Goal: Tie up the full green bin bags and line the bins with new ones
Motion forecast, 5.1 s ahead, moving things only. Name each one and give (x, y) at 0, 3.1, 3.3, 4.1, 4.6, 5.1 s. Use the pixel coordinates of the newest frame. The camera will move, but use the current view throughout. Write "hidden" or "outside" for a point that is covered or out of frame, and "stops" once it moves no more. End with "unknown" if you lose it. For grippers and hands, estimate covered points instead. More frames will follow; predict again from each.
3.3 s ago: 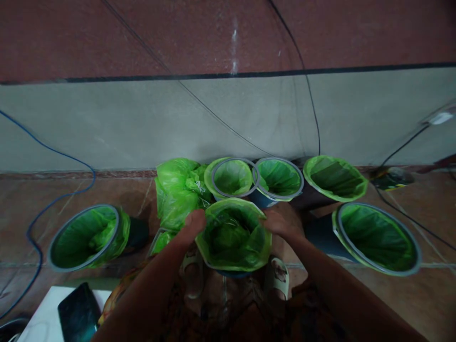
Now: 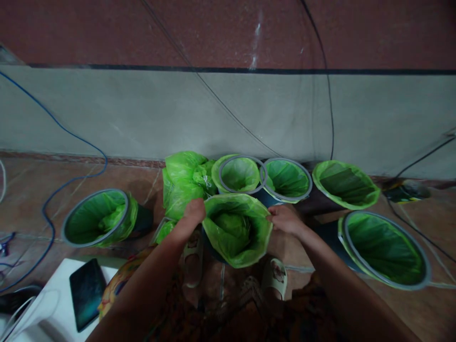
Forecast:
green drawstring bin bag: (237, 229) hidden (243, 226) (241, 234) (239, 233) (244, 234)

